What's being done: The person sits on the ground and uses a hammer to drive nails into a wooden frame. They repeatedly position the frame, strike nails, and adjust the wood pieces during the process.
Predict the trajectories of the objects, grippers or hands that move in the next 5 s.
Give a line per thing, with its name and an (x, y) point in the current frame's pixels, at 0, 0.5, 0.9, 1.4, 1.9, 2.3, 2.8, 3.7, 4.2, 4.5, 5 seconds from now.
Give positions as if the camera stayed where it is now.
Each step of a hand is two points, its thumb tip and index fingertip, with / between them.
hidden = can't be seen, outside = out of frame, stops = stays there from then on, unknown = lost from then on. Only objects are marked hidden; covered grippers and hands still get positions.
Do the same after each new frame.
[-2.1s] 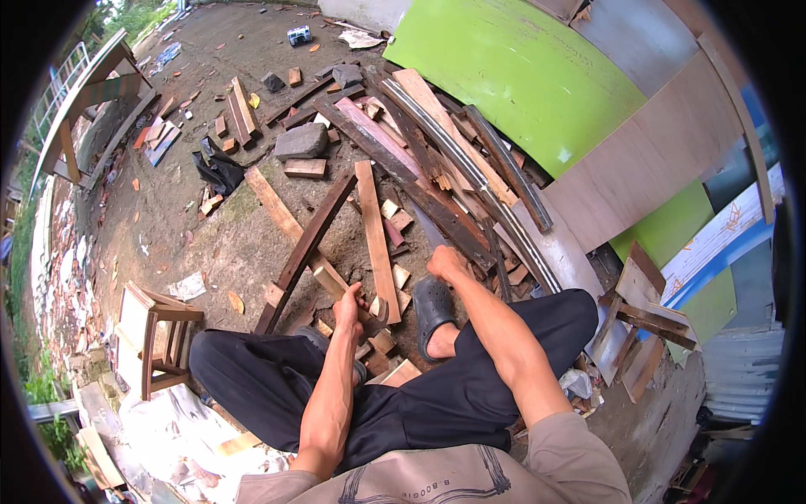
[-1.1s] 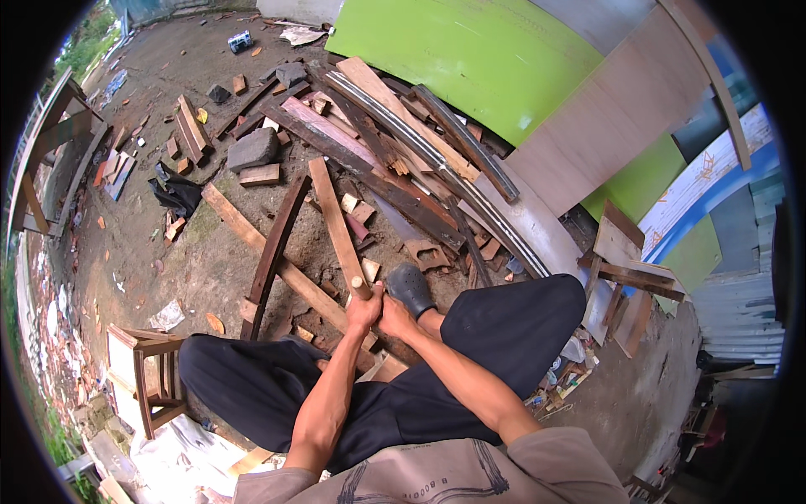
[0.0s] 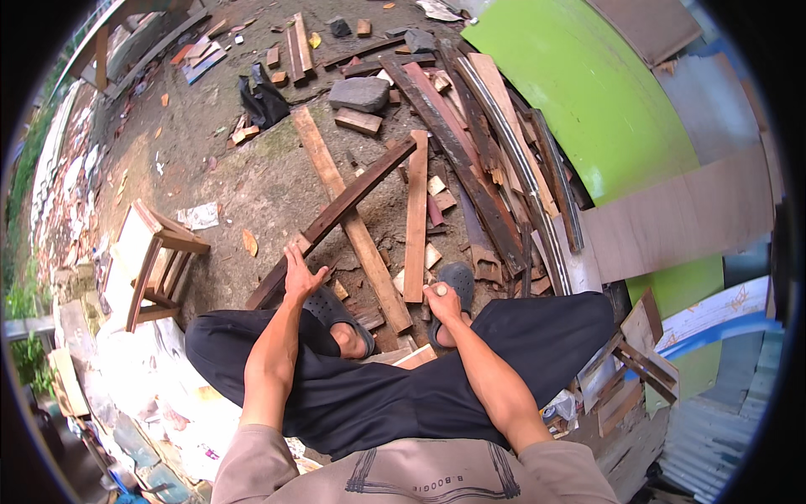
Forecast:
claw hammer with wooden handle: (437, 294) (437, 265) (433, 262) (374, 280) (405, 294) (405, 288) (399, 295) stops
dark brown wooden beam with nails: (335, 212) (335, 212) (335, 212) (335, 212) (331, 223) (335, 219) (317, 264) (331, 263) stops
small square wood block: (302, 244) (300, 243) (326, 256) (338, 285) (360, 298) stops
left hand: (322, 268)/(290, 246) (318, 251)/(291, 230) (339, 265)/(319, 241) (354, 283)/(330, 279) (326, 248)/(300, 234) (320, 247)/(310, 232) (317, 266)/(315, 252) (319, 266)/(317, 260) (319, 265)/(314, 264) (316, 264)/(312, 264) (323, 264)/(313, 262)
right hand: (425, 287)/(431, 290) (423, 263)/(435, 261) (419, 261)/(432, 255) (366, 298)/(379, 279) (395, 311)/(407, 292) (398, 311)/(410, 290) (394, 317)/(405, 296) (391, 314)/(402, 292) stops

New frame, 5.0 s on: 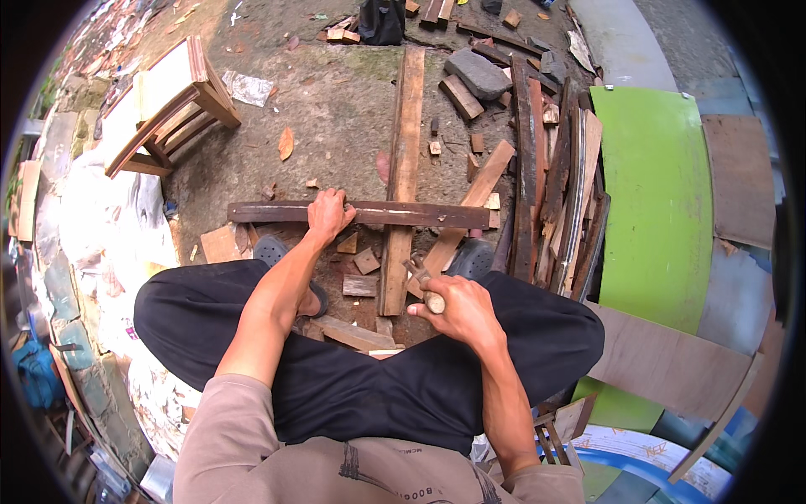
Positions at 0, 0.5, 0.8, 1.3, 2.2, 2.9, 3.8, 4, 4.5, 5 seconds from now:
claw hammer with wooden handle: (427, 291) (429, 292) (423, 289) (410, 247) (308, 220) (318, 218) (348, 205) (332, 210) (317, 212) (310, 210)
left hand: (351, 209)/(341, 201) (338, 210)/(343, 200) (335, 222)/(340, 209) (329, 237)/(327, 203) (305, 234)/(314, 209) (300, 236)/(315, 211) (302, 237)/(316, 211) (305, 238)/(318, 211) stops
right hand: (415, 311)/(430, 292) (414, 312)/(432, 294) (408, 310)/(425, 291) (390, 227)/(404, 250) (296, 221)/(307, 220) (310, 221)/(319, 218) (322, 208)/(346, 213) (303, 209)/(329, 213) (295, 213)/(318, 214) (286, 216)/(311, 218)

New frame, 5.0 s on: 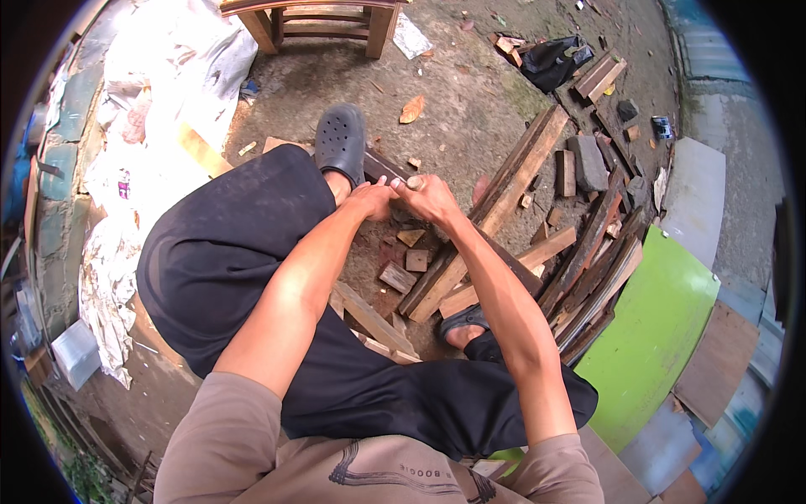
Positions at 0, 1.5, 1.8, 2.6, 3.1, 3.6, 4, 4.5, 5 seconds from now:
claw hammer with wooden handle: (416, 192) (566, 387) (572, 389) (570, 400) (571, 400) (546, 383) (533, 363) (491, 276) (446, 206)
left hand: (380, 211)/(396, 190) (537, 310)/(519, 315) (557, 349)/(546, 352) (557, 388)/(552, 380) (558, 385)/(554, 373) (499, 290)/(493, 274) (508, 187)/(511, 169) (404, 218)/(411, 189) (396, 223)/(412, 192)
right hand: (391, 183)/(408, 197) (621, 410)/(594, 418) (624, 420)/(598, 426) (623, 432)/(595, 439) (624, 430)/(594, 437) (586, 371)/(556, 386) (574, 350)/(548, 365) (510, 235)/(494, 260) (431, 156)/(435, 178)

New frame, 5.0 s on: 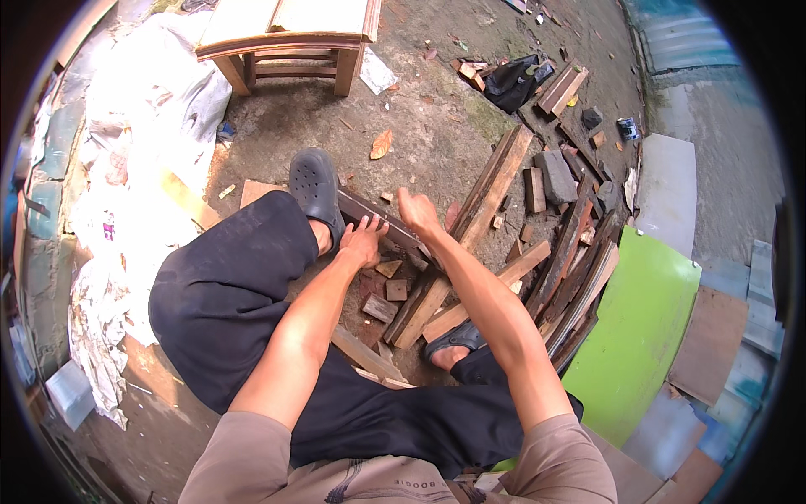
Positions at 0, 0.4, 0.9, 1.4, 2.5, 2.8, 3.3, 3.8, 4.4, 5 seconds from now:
claw hammer with wooden handle: (419, 236) (413, 232) (398, 244) (445, 315) (436, 248) (435, 244) (444, 250) (470, 263) (431, 239) (419, 240)
left hand: (373, 256)/(386, 224) (373, 259)/(386, 224) (364, 263)/(379, 232) (364, 249)/(377, 217) (364, 243)/(376, 206) (354, 241)/(375, 205) (346, 239)/(372, 206) (353, 235)/(373, 203) (384, 213)/(376, 211) (386, 204)/(383, 208)
right hand: (402, 190)/(406, 210) (397, 186)/(400, 208) (380, 218)/(384, 229) (441, 312)/(445, 320) (414, 212)/(417, 231) (384, 219)/(391, 231) (404, 220)/(402, 237) (491, 227)/(479, 241) (485, 230)/(474, 229) (434, 243)/(438, 246)

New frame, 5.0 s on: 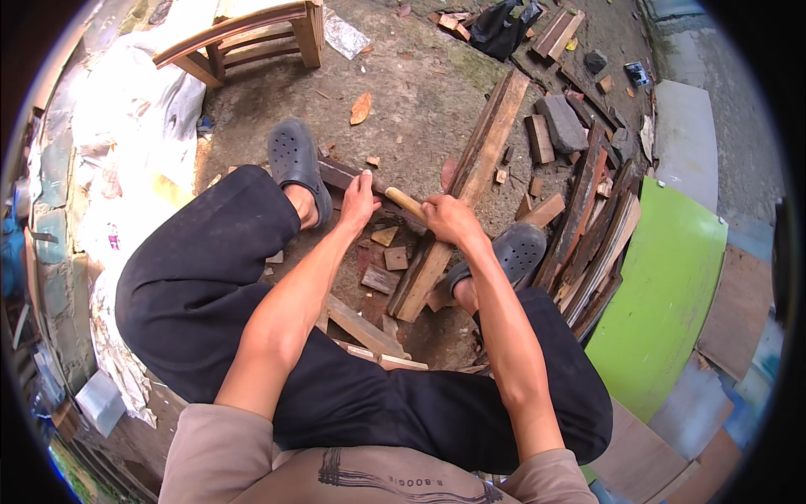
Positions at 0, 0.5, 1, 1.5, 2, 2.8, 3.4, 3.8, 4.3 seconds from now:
claw hammer with wooden handle: (408, 203) (403, 180) (443, 188) (414, 197) (424, 242) (446, 259) (444, 247) (421, 204) (417, 200)
left hand: (369, 169)/(371, 175) (341, 164)/(331, 160) (354, 186)/(340, 180) (351, 189)/(337, 184) (356, 191)/(344, 185) (406, 201)/(403, 194) (405, 208)/(403, 200) (374, 193)/(371, 185) (431, 155)/(425, 142)
right hand: (424, 205)/(431, 208) (406, 203)/(423, 206) (444, 211)/(456, 218) (418, 217)/(432, 231) (421, 260)/(430, 270) (435, 271)/(438, 285) (433, 256)/(433, 272) (410, 218)/(414, 233) (405, 217)/(410, 236)

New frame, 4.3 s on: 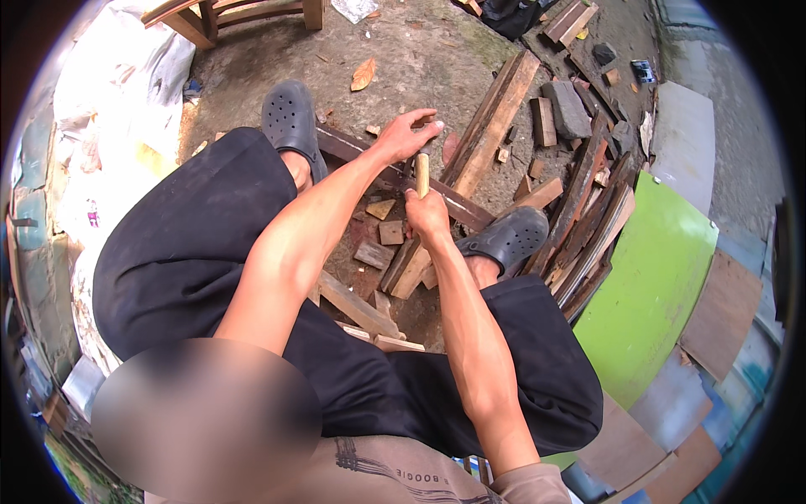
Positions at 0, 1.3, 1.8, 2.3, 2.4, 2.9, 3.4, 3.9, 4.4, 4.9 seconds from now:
claw hammer with wooden handle: (422, 174) (428, 164) (427, 165) (418, 170) (416, 171) (418, 170) (436, 191) (423, 176) (423, 173) (412, 176)
left hand: (441, 129)/(434, 116) (426, 131)/(418, 126) (426, 132)/(414, 123) (401, 142)/(386, 144) (398, 143)/(383, 143) (397, 139)/(388, 120) (423, 192)/(426, 179) (413, 181)/(407, 167) (412, 151)/(421, 165) (408, 154)/(423, 170)
right hand: (409, 191)/(412, 211) (436, 192)/(439, 206) (431, 188)/(437, 200) (426, 186)/(427, 162) (426, 183)/(425, 162) (426, 179)/(429, 165) (441, 176)/(435, 188) (430, 178)/(441, 198) (430, 176)/(424, 168) (419, 172)/(422, 188)

